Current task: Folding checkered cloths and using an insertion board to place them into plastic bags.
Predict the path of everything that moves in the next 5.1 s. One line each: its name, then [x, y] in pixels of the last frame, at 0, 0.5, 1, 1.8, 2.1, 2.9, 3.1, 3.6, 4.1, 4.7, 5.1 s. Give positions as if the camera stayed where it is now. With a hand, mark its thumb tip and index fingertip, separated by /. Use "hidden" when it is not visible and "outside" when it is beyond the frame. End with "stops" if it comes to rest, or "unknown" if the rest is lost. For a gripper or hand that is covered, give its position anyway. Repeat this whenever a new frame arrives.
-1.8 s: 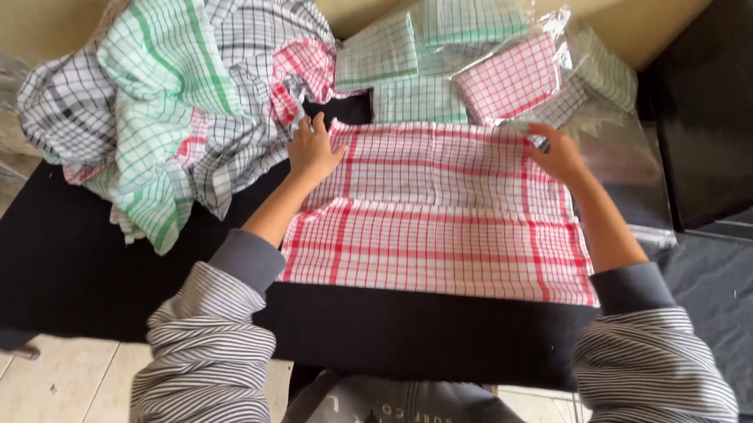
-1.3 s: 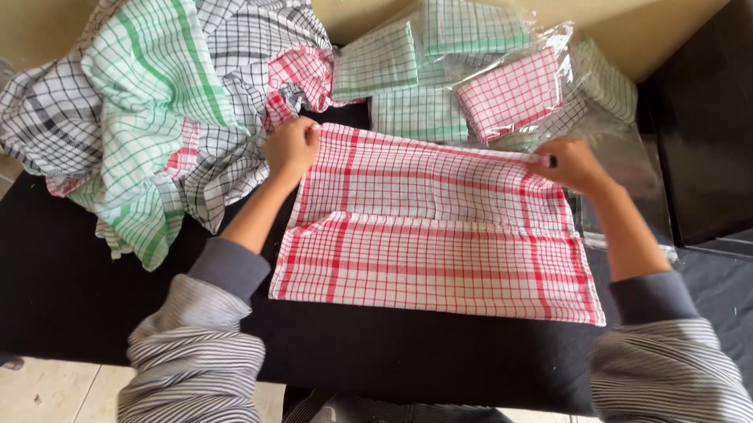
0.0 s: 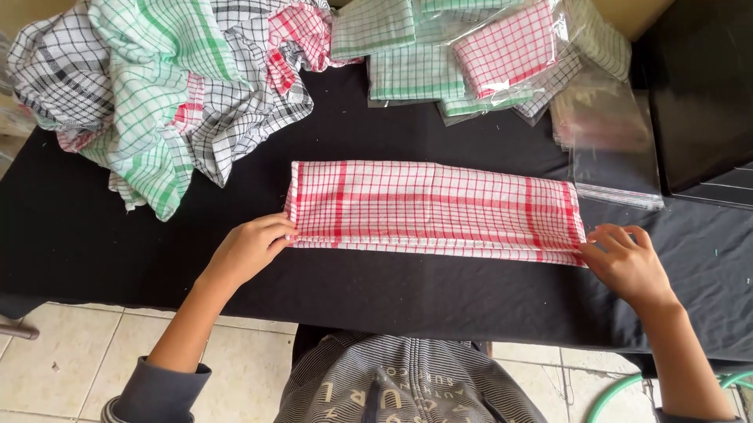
red checkered cloth: [433, 211] [436, 211] [436, 208] [435, 209] [436, 211] [498, 214] stops
left hand: [288, 240]/[295, 236] [430, 208]/[431, 188] [339, 184]/[340, 160] [313, 201]/[291, 165] [309, 200]/[305, 172] [457, 184]/[464, 137] [506, 212]/[510, 156] [421, 172]/[431, 153] [432, 158]/[439, 151] [445, 233]/[449, 196] [445, 252]/[446, 188]
right hand: [589, 249]/[587, 251] [448, 201]/[446, 181] [535, 200]/[549, 177] [492, 209]/[499, 182] [513, 203]/[524, 179] [473, 161]/[440, 165] [503, 168]/[463, 173] [514, 160]/[474, 183] [492, 188]/[500, 160] [490, 208]/[514, 165] [446, 196]/[438, 170]

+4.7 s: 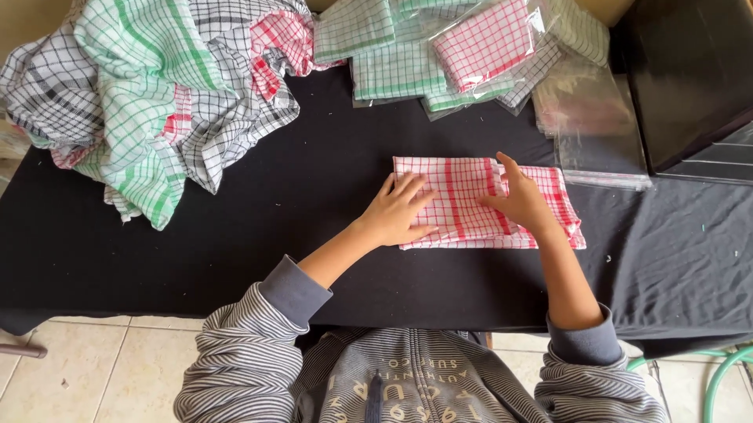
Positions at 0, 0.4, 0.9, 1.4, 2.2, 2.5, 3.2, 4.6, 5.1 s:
red checkered cloth: [482, 206] [485, 204] [486, 205] [492, 205] [495, 199] [494, 202] [496, 201] [458, 186] [468, 182]
left hand: [435, 229]/[436, 192] [435, 247]/[433, 184] [431, 253]/[428, 182] [428, 206]/[422, 178] [484, 184]/[481, 149] [466, 209]/[471, 179] [480, 232]/[481, 191] [433, 152]/[431, 139] [460, 206]/[459, 179]
right hand: [478, 201]/[499, 156] [432, 191]/[423, 166] [448, 188]/[472, 162] [457, 169]/[466, 146] [494, 161]/[463, 153] [490, 155]/[461, 157] [506, 156]/[500, 139] [459, 158]/[442, 153] [492, 148]/[467, 153]

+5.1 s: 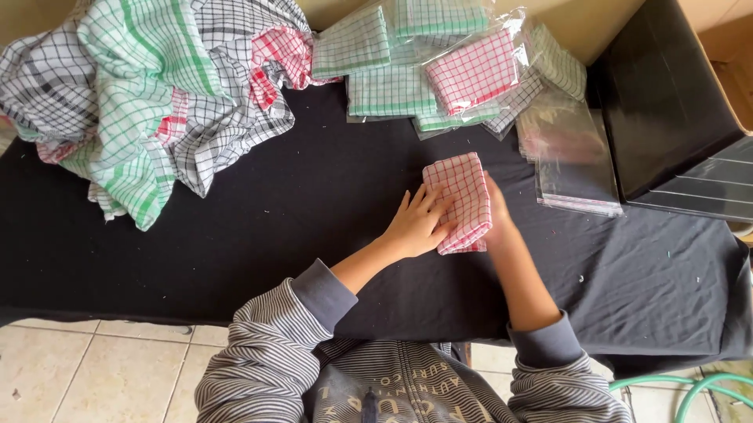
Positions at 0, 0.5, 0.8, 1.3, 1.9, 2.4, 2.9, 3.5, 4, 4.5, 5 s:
clear plastic bag: hidden hidden hidden [576, 164] [570, 158] [486, 162] [478, 150] [418, 156] [406, 154] [417, 148] [396, 163]
left hand: [453, 225]/[453, 199] [461, 240]/[450, 200] [462, 254]/[447, 195] [449, 250]/[466, 233] [459, 226]/[457, 224] [447, 174]/[434, 169] [443, 180]/[444, 165] [435, 180]/[429, 169] [427, 167]/[418, 156] [453, 199]/[439, 151] [433, 191]/[430, 187]
right hand: [485, 171]/[460, 175] [462, 224]/[460, 178] [453, 241]/[461, 186] [545, 185]/[555, 175] [556, 162]/[551, 162] [507, 163]/[495, 151] [494, 168]/[492, 164] [472, 175]/[466, 169] [466, 192]/[495, 176] [480, 166]/[468, 161] [470, 177]/[450, 179]

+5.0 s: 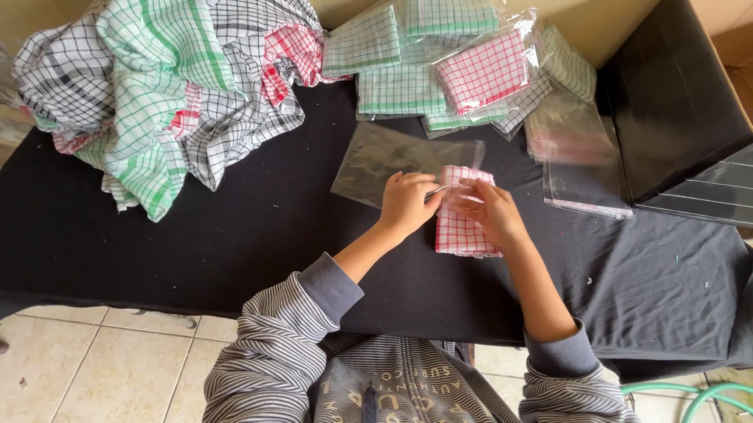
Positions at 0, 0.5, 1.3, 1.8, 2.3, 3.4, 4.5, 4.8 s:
red checkered cloth: [467, 211] [470, 211] [517, 193] [493, 218] [477, 221] [456, 210] [412, 155] [431, 170]
clear plastic bag: [406, 165] [404, 159] [389, 164] [402, 164] [414, 157] [427, 171] [416, 166] [433, 187]
left hand: [442, 193]/[440, 189] [432, 189]/[436, 186] [427, 193]/[422, 185] [436, 186]/[437, 182] [450, 199]/[454, 196] [452, 234]/[458, 202] [434, 199]/[444, 190] [455, 213]/[453, 208]
right hand: [481, 179]/[460, 181] [475, 196]/[509, 183] [525, 185]/[532, 161] [491, 206]/[478, 193] [480, 201]/[473, 187] [472, 259]/[470, 206] [460, 192]/[458, 187] [460, 193]/[456, 168]

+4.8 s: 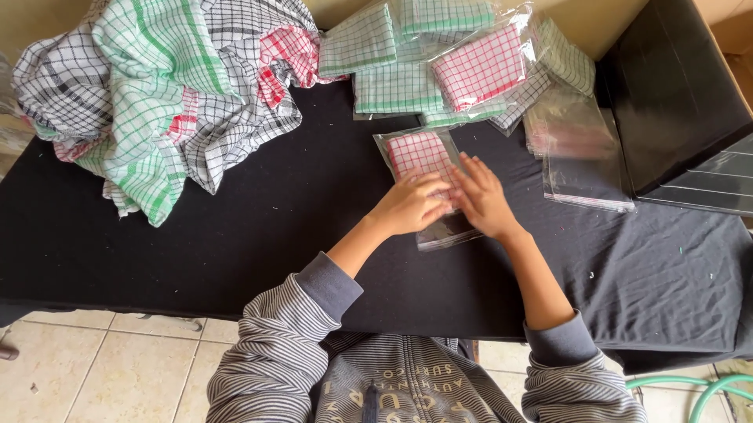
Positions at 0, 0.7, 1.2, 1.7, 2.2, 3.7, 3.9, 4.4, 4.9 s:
red checkered cloth: [425, 168] [428, 174] [435, 220] [441, 165] [457, 160] [413, 64] stops
clear plastic bag: [428, 184] [430, 185] [441, 220] [446, 165] [459, 160] [416, 64] stops
black and white checkered cloth: [235, 137] [235, 137] [235, 137] [235, 137] [235, 137] [235, 137] [231, 136] [255, 128] [353, 176]
left hand: [451, 210]/[449, 206] [452, 204]/[447, 175] [423, 190]/[423, 163] [402, 149]/[394, 132] [352, 152]/[341, 137] [269, 138]/[255, 124] [245, 135]/[240, 125] [322, 119]/[310, 126] [424, 175]/[414, 178]
right hand: [455, 190]/[451, 165] [459, 201]/[471, 159] [471, 202]/[479, 180] [478, 173]/[472, 169] [492, 149]/[498, 137] [537, 162]/[545, 163] [527, 164]/[536, 164] [513, 162]/[514, 159] [408, 201]/[411, 183]

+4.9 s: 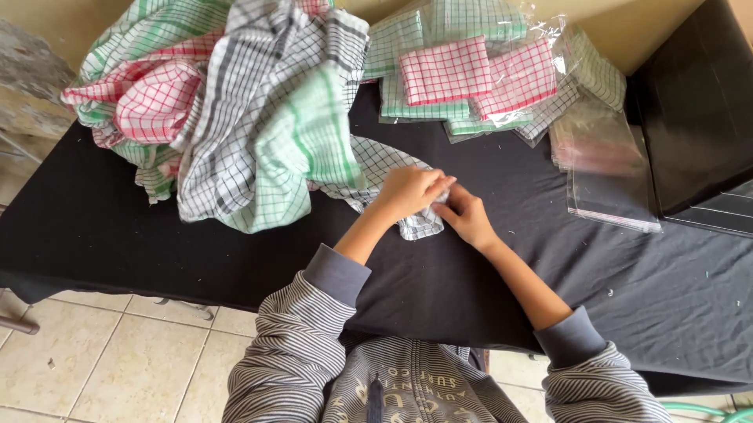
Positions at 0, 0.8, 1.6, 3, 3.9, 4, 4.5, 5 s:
black and white checkered cloth: [382, 179] [461, 178] [465, 169] [496, 177] [507, 179] [502, 183] [495, 184] [501, 181]
black and white checkered cloth: [253, 100] [242, 65] [225, 31] [340, 103] [291, 88] [291, 88] [286, 81] [281, 68]
bunch of mixed checkered cloths: [218, 112] [214, 100] [217, 79] stops
left hand: [454, 182]/[443, 184] [181, 91]/[153, 44] [226, 41]/[214, 27] [311, 57]/[310, 53] [423, 203]/[448, 162] [421, 178]/[438, 172] [370, 184]/[369, 159] [480, 242]/[460, 171]
right hand: [434, 207]/[438, 189] [613, 195]/[601, 177] [486, 187]/[487, 186] [593, 163]/[591, 162] [596, 162]/[588, 142] [585, 150]/[581, 141] [569, 163]/[579, 164] [499, 178]/[521, 155]

